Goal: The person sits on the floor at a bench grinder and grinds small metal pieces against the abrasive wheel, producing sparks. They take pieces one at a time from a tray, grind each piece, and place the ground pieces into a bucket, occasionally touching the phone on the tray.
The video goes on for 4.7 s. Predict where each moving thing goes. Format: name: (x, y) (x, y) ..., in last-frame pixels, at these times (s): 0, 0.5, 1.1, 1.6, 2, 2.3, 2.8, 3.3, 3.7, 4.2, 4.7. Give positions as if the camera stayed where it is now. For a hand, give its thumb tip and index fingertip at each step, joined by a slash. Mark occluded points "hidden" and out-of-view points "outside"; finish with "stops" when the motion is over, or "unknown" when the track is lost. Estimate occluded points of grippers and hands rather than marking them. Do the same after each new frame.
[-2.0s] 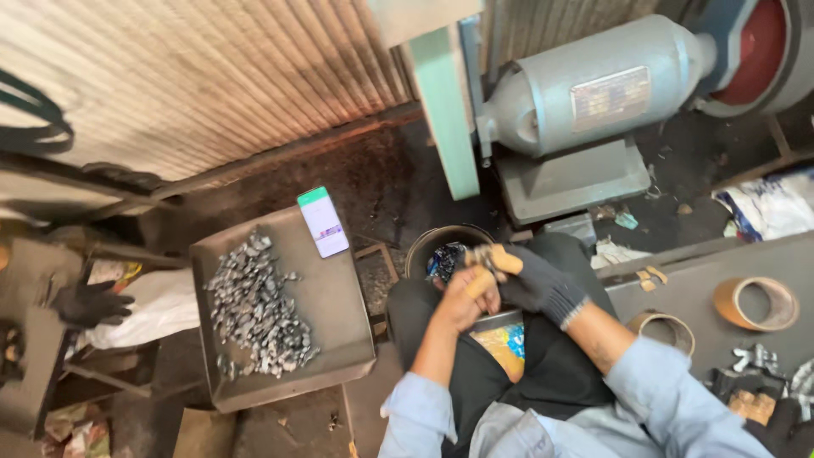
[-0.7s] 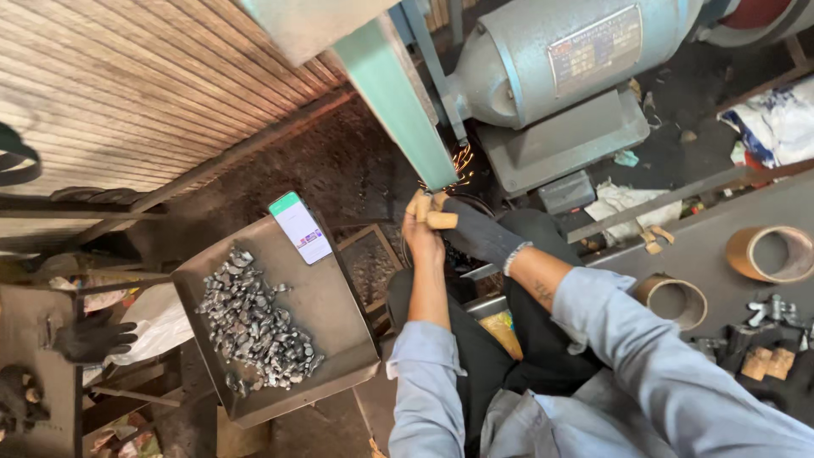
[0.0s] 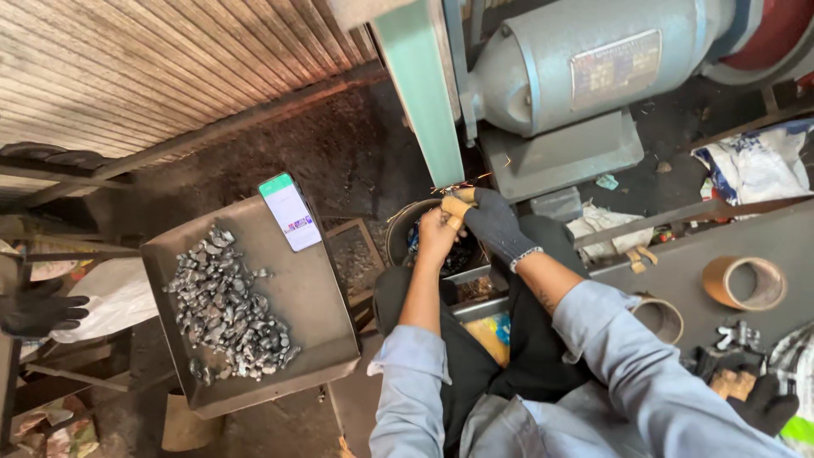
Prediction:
small metal piece: (448, 193) (458, 193) (422, 195) hidden hidden hidden hidden hidden hidden hidden hidden
small metal piece: (259, 272) (259, 272) (259, 272) (259, 272) (342, 266) (419, 259) (480, 257) (468, 231) (451, 194) (457, 224) (424, 198)
left hand: (461, 211)/(462, 209) (456, 215)/(450, 203) (413, 188)/(412, 179) (298, 217)/(276, 202) (290, 268)/(290, 253) (415, 257)/(406, 237) (480, 266)/(481, 247) (469, 243)/(476, 252) (443, 204)/(450, 212) (461, 242)/(451, 225) (414, 206)/(415, 196)
right hand: (448, 201)/(446, 206) (452, 203)/(449, 200) (427, 229)/(413, 198) (437, 278)/(434, 252) (437, 287)/(429, 260) (443, 260)/(434, 252) (485, 263)/(474, 240) (476, 239)/(459, 221) (440, 205)/(446, 214) (463, 230)/(460, 220) (425, 228)/(421, 214)

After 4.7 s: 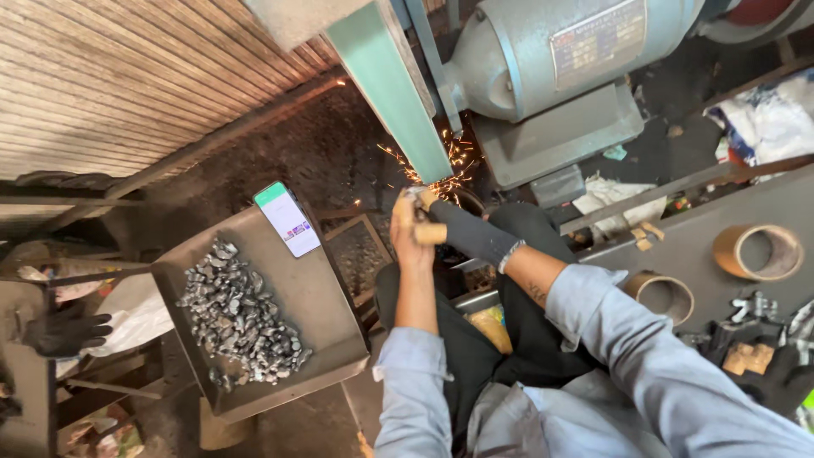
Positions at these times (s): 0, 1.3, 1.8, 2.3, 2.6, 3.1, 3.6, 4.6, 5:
small metal piece: (417, 193) (441, 192) (411, 205) hidden hidden hidden hidden hidden hidden
small metal piece: hidden hidden hidden hidden (461, 229) (450, 181) (454, 225) (456, 197) (447, 180)
left hand: (410, 200)/(410, 190) (435, 200)/(432, 189) (392, 226)/(376, 211) (323, 289)/(320, 284) (466, 243)/(473, 235) (447, 183)/(459, 182) (461, 235)/(459, 227) (473, 213)/(472, 207) (462, 201)/(464, 195)
right hand: (421, 223)/(417, 209) (450, 195)/(440, 196) (426, 225)/(425, 204) (433, 278)/(428, 248) (465, 234)/(452, 234) (440, 194)/(440, 192) (462, 243)/(459, 208) (458, 207)/(454, 212) (446, 189)/(450, 188)

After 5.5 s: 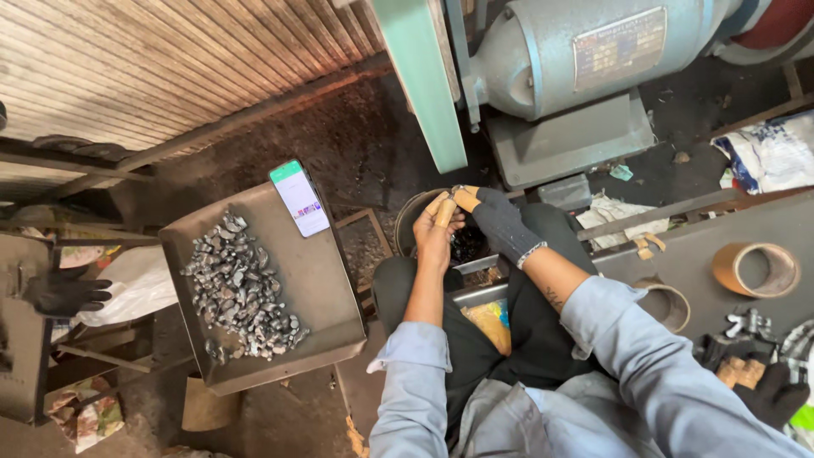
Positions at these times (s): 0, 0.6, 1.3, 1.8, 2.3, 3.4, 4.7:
small metal piece: (454, 191) (433, 202) hidden hidden hidden hidden hidden
small metal piece: hidden hidden (450, 221) (457, 181) (458, 212) (461, 197) (433, 183)
left hand: (447, 200)/(449, 189) (393, 229)/(377, 212) (448, 244)/(451, 234) (454, 191)/(462, 184) (459, 231)/(459, 228) (475, 216)/(477, 209) (411, 175)/(414, 169)
right hand: (459, 191)/(449, 193) (444, 234)/(448, 208) (456, 235)/(451, 229) (449, 200)/(448, 193) (458, 233)/(462, 198) (461, 203)/(458, 206) (431, 214)/(424, 191)

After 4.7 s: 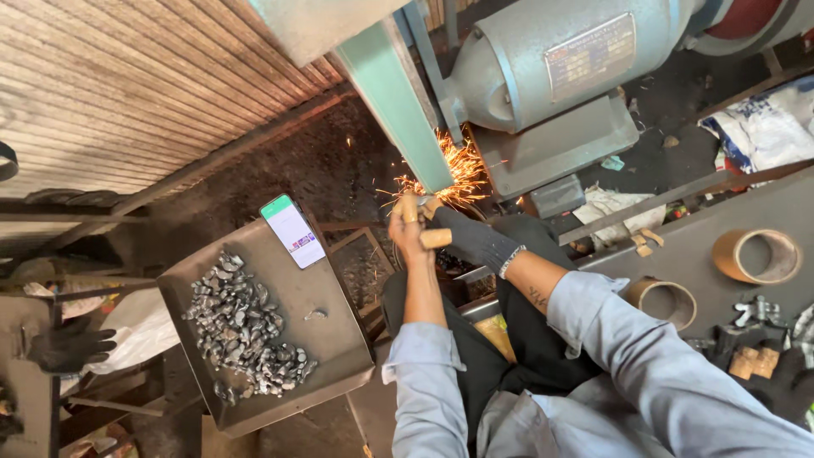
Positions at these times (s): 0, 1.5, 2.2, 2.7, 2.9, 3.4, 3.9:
small metal piece: (317, 313) (451, 196) (458, 220) (426, 208) (455, 225) (442, 203) (443, 205)
left hand: (402, 194)/(404, 188) (450, 197)/(454, 194) (461, 237)/(444, 219) (434, 224)/(433, 218) (468, 239)/(466, 232) (461, 213)/(460, 208) (436, 217)/(436, 205)
right hand: (425, 233)/(417, 211) (440, 209)/(438, 209) (460, 220)/(453, 221) (437, 238)/(430, 209) (456, 234)/(455, 225) (446, 205)/(446, 202) (448, 208)/(440, 212)

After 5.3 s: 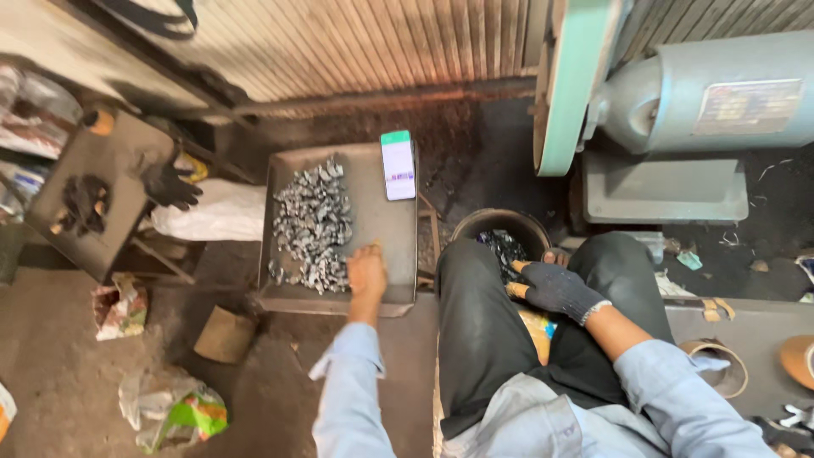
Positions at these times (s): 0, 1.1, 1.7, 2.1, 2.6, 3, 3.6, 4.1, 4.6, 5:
small metal piece: hidden (547, 216) (545, 223) (550, 220) (521, 204) (540, 197) (546, 203) (520, 193) hidden hidden
left hand: (386, 256)/(381, 238) (540, 233)/(549, 240) (536, 238)/(540, 240) (547, 236)/(539, 213) (516, 222)/(517, 220) (547, 222)/(547, 216) (540, 222)/(542, 215) (511, 189)/(512, 182) (390, 185)/(381, 175) (356, 207)/(353, 196)
right hand: (511, 286)/(514, 262) (549, 232)/(536, 224) (541, 241)/(544, 210) (551, 221)/(539, 224) (524, 224)/(523, 205) (546, 201)/(539, 204) (541, 205)/(535, 209) (517, 212)/(510, 191) (500, 269)/(501, 251) (500, 277)/(500, 262)

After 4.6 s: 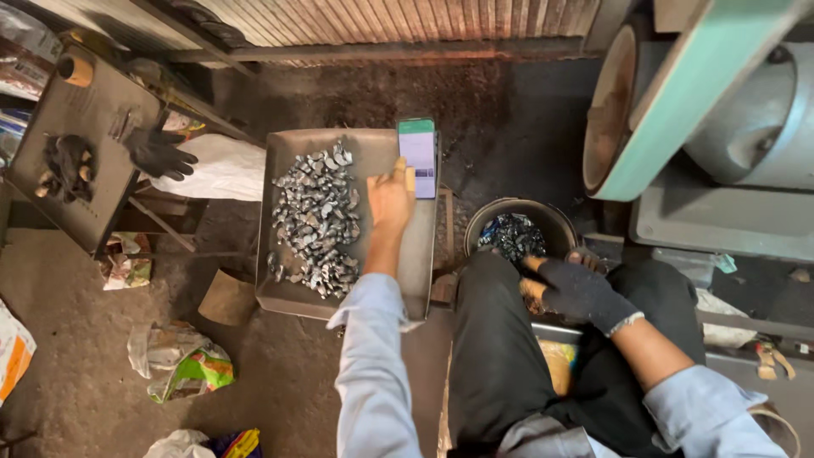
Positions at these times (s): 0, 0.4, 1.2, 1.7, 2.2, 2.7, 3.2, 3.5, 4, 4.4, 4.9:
small metal piece: hidden hidden (494, 228) (595, 234) (571, 218) (584, 244) (556, 205) (590, 213) (590, 209) (576, 210) (551, 207)
left hand: (406, 169)/(396, 156) (365, 191)/(362, 177) (479, 234)/(476, 219) (588, 252)/(594, 260) (568, 228)/(576, 234) (582, 254)/(576, 225) (549, 222)/(551, 214) (584, 242)/(588, 238) (584, 226)/(579, 220) (567, 217)/(570, 204) (523, 212)/(513, 188)
right hand: (525, 283)/(527, 259) (524, 289)/(524, 270) (536, 277)/(523, 263) (600, 261)/(582, 243) (564, 240)/(564, 220) (593, 239)/(577, 236) (557, 239)/(556, 210) (592, 232)/(582, 235) (584, 217)/(589, 215) (579, 220)/(570, 215) (554, 234)/(552, 208)

